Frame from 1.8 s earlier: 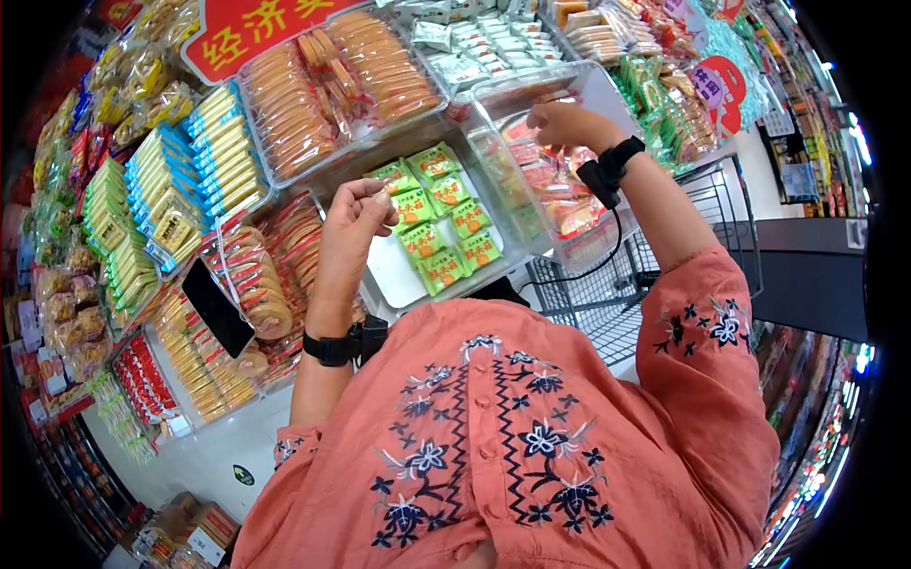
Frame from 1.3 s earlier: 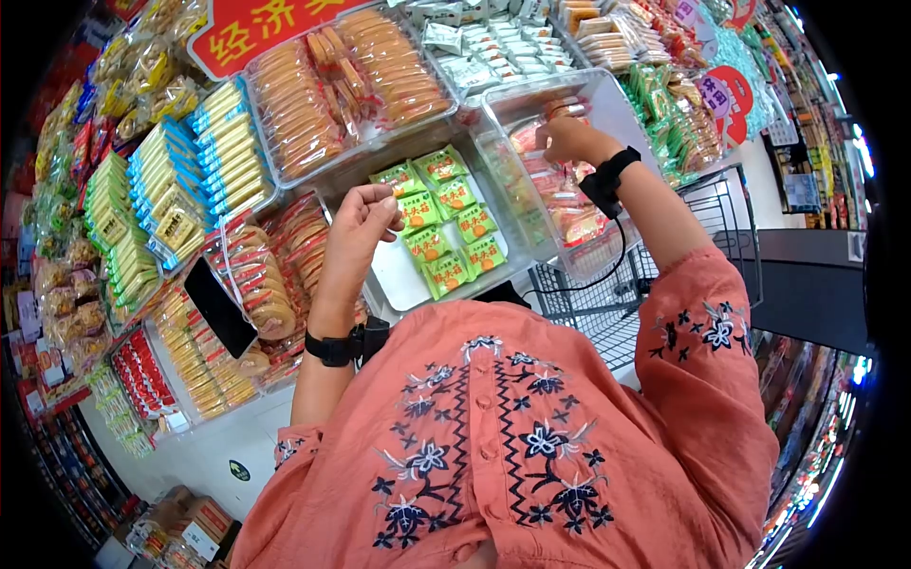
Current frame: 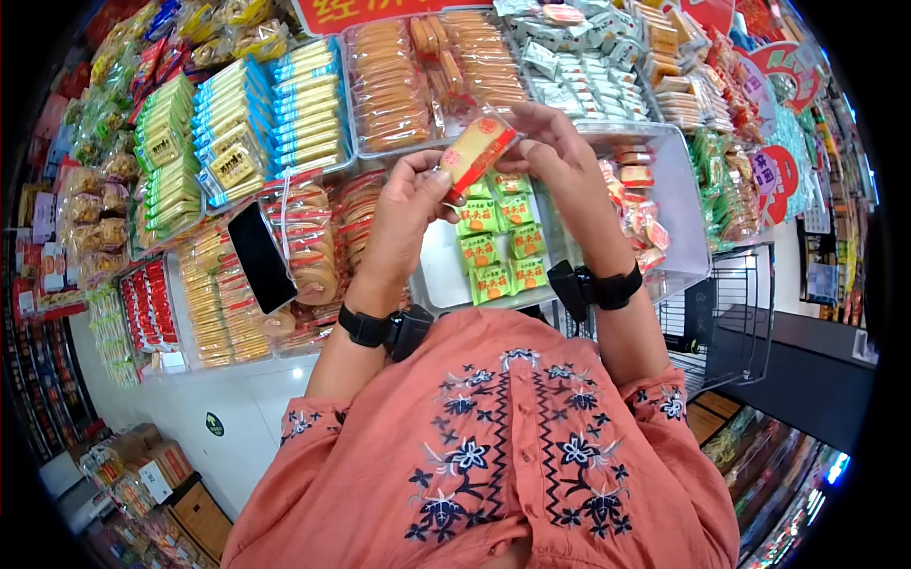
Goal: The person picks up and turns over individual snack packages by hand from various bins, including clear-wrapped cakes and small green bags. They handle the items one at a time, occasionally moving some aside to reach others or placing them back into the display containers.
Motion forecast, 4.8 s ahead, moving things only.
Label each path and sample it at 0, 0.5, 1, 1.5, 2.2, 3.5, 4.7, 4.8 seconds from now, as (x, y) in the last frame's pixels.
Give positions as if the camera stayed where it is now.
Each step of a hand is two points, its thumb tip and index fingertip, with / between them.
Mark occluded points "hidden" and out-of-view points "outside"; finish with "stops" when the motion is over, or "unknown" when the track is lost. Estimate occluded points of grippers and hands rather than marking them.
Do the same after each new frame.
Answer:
oval cake in clear and red wrapper: (477, 154) (449, 136) (455, 65) (445, 59) (438, 62) (432, 74) stops
left hand: (446, 172)/(446, 158) (437, 161)/(434, 150) (433, 168)/(434, 159) (423, 170)/(426, 163) (428, 169)/(431, 163) (465, 192)/(469, 185) (471, 194)/(473, 190) (476, 195)/(479, 190)
right hand: (528, 145)/(517, 114) (460, 151)/(464, 150) (467, 74)/(478, 77) (443, 70)/(461, 63) (437, 62)/(445, 58) (635, 113)/(628, 106) (643, 166)/(639, 168) (661, 159)/(648, 171)

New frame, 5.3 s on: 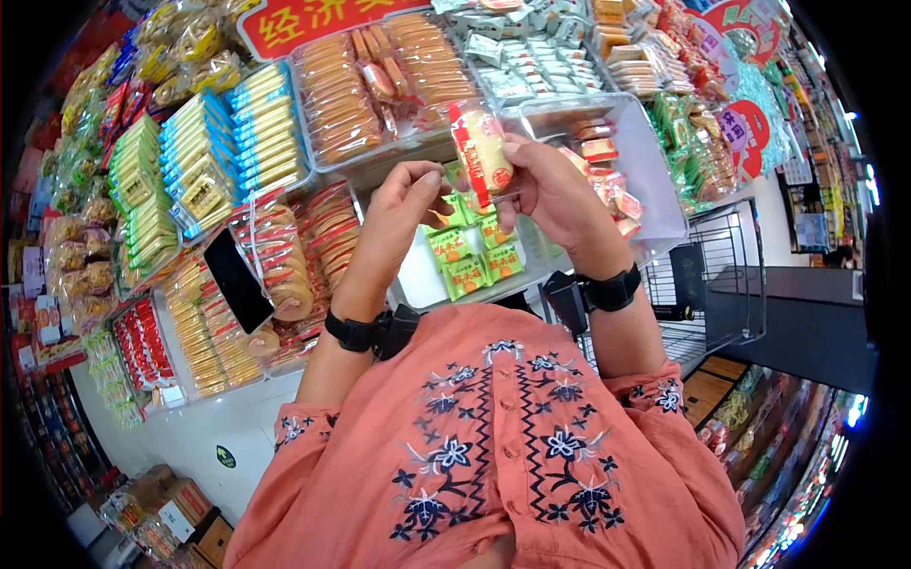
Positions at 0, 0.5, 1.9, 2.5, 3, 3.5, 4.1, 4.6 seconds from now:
oval cake in clear and red wrapper: (483, 151) (432, 142) (399, 71) (383, 63) (374, 62) (371, 62) (379, 62) (399, 75)
left hand: (431, 174)/(444, 172) (411, 173)/(420, 169) (401, 110)/(395, 100) (424, 98)/(412, 97) (409, 102)/(389, 87) (403, 96)/(385, 85) (407, 106)/(387, 96) (417, 130)/(399, 113)
right hand: (513, 143)/(487, 157) (457, 143)/(437, 148) (400, 60)/(423, 71) (390, 60)/(412, 60) (379, 63)/(395, 53) (377, 66)/(388, 58) (382, 72)/(398, 75) (568, 56)/(568, 63)

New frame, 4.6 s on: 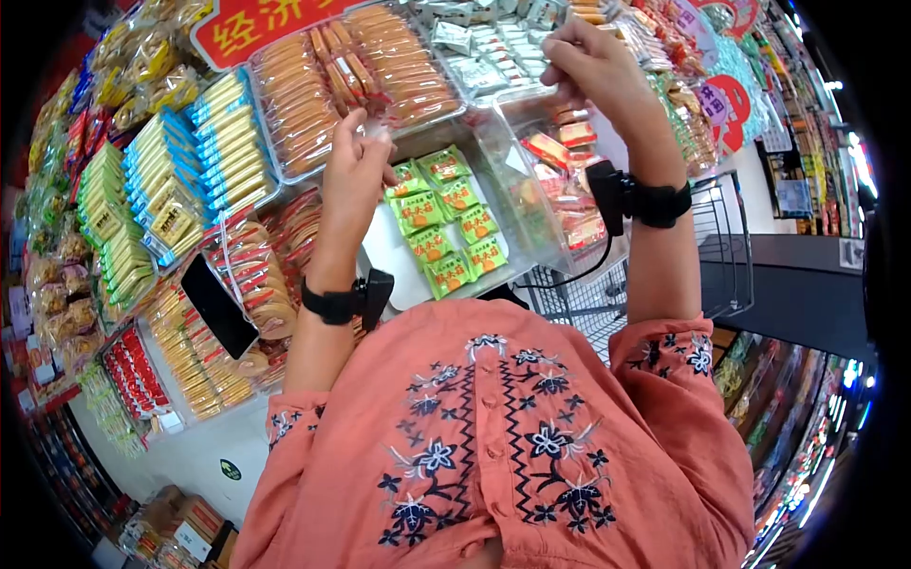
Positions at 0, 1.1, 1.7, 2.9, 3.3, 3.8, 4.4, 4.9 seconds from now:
oval cake in clear and red wrapper: (547, 151) (543, 149) (554, 116) (331, 91) (313, 91) (314, 79) (322, 80) hidden
left hand: (385, 135)/(366, 116) (411, 172)/(403, 159) (426, 177)/(426, 163) (359, 123)/(338, 124) (321, 113)/(307, 118) (329, 89)/(305, 93) (334, 93)/(334, 90) (340, 96)/(326, 77)
right hand: (547, 45)/(546, 52) (552, 142)/(546, 136) (568, 93)/(559, 92) (334, 78)/(352, 78) (340, 83)/(347, 68) (347, 81)/(361, 63) (350, 78)/(361, 72) (370, 87)/(372, 81)

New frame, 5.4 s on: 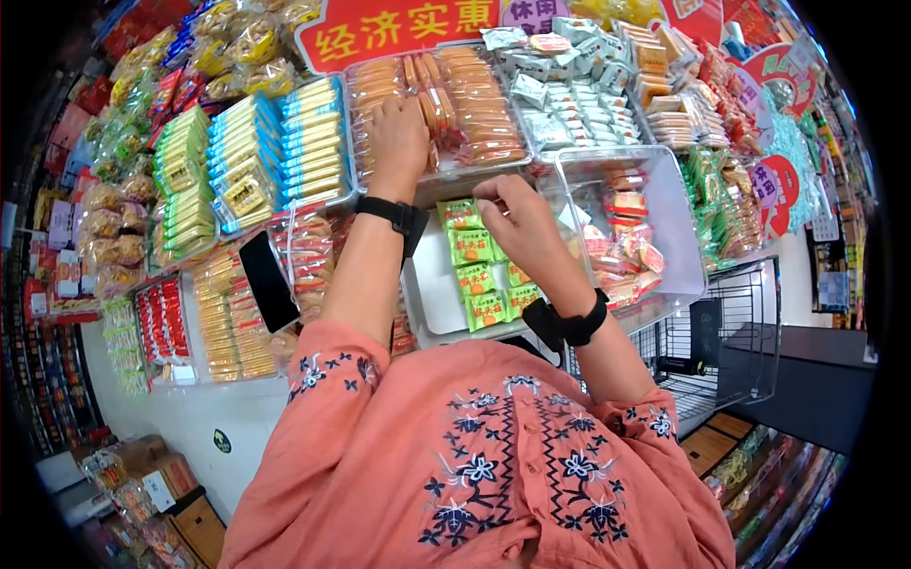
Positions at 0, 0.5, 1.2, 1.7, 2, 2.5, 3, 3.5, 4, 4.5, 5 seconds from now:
oval cake in clear and red wrapper: hidden hidden hidden hidden hidden hidden hidden hidden hidden (650, 258) (674, 221)
left hand: (425, 125)/(413, 109) (463, 247)/(445, 231) (500, 296)/(486, 283) (431, 309)/(418, 290) (415, 303)/(407, 284) (423, 296)/(418, 279) (432, 285)/(429, 269) stops
right hand: (486, 206)/(485, 194) (503, 261)/(497, 247) (546, 272)/(537, 257) (520, 257)/(513, 249) (497, 262)/(493, 252) (519, 258)/(516, 252) (687, 215)/(678, 206) (647, 233)/(653, 229) (643, 260)/(648, 242) (650, 263)/(652, 251) (686, 218)/(683, 207)

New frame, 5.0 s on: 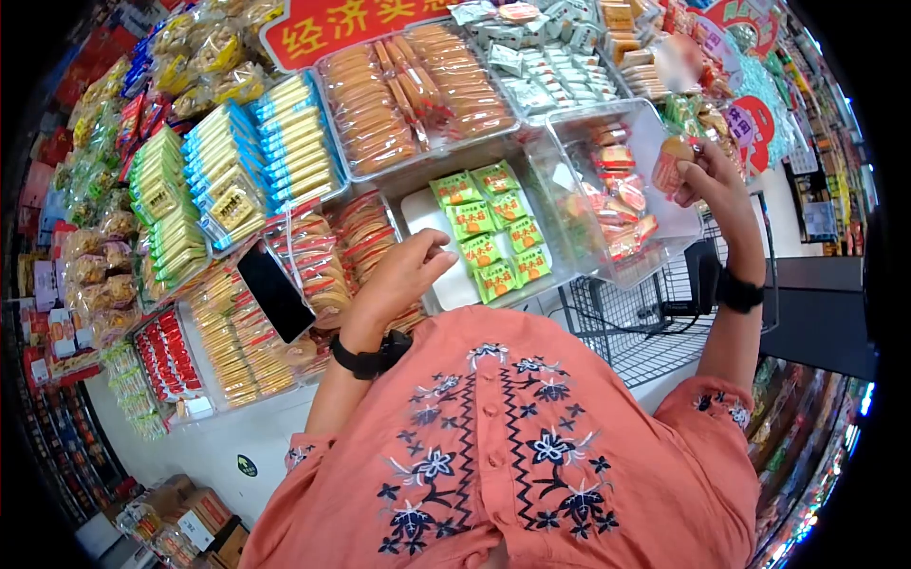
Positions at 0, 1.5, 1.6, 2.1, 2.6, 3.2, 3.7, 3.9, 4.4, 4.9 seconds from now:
oval cake in clear and red wrapper: (672, 166) (432, 181) (431, 181) (430, 181) (427, 182) (428, 178) (429, 175) (429, 177) (426, 178) (406, 174)
left hand: (453, 258)/(444, 243) (414, 205)/(414, 203) (415, 208)/(414, 203) (410, 206)/(409, 200) (411, 207)/(410, 201) (415, 207)/(415, 198) (416, 204)/(414, 196) (414, 204)/(414, 195) (416, 203)/(417, 198) (406, 197)/(407, 194)
right hand: (684, 163)/(678, 153) (456, 177)/(436, 172) (454, 177)/(435, 174) (454, 179)/(441, 177) (450, 177)/(436, 180) (446, 187)/(432, 182) (445, 189)/(434, 181) (444, 192)/(433, 181) (444, 191)/(432, 188) (446, 165)/(439, 166)

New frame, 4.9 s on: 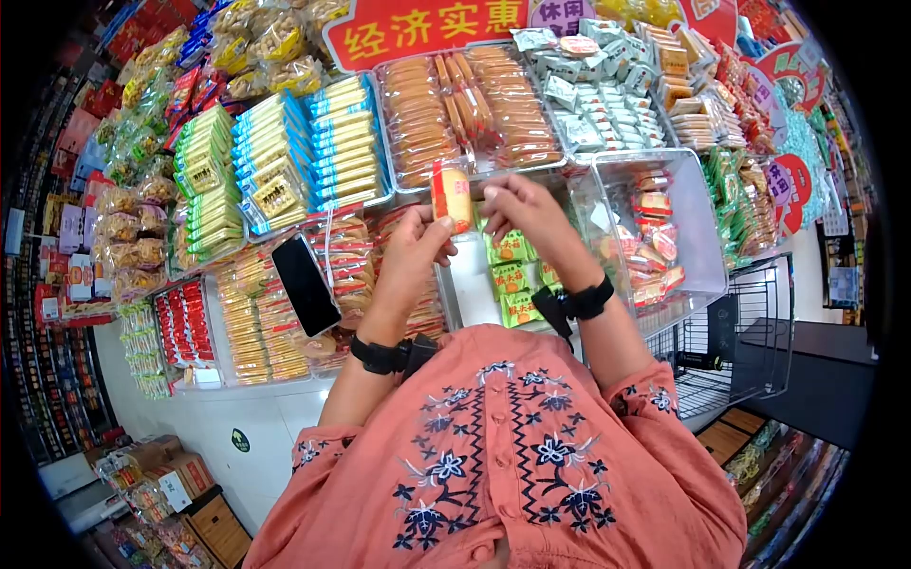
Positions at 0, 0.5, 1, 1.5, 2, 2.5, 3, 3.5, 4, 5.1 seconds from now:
oval cake in clear and red wrapper: (451, 196) (447, 201) (448, 201) (446, 200) (455, 186) (473, 175) (481, 151) (479, 153) (472, 152) (482, 149)
left hand: (449, 219)/(449, 215) (442, 223)/(445, 219) (443, 221)/(445, 219) (443, 220)/(445, 217) (446, 207)/(449, 200) (454, 201)/(457, 199) (442, 217)/(447, 217) (444, 219)/(449, 218) (442, 221)/(447, 221) (446, 230)/(452, 227)
right hand: (491, 194)/(484, 193) (453, 123)/(470, 113) (461, 113)/(472, 106) (458, 111)/(469, 107) (480, 177)/(483, 174) (486, 176)/(481, 164) (485, 138)/(487, 137) (478, 134)/(487, 135) (472, 143)/(485, 138) (509, 144)/(501, 132)

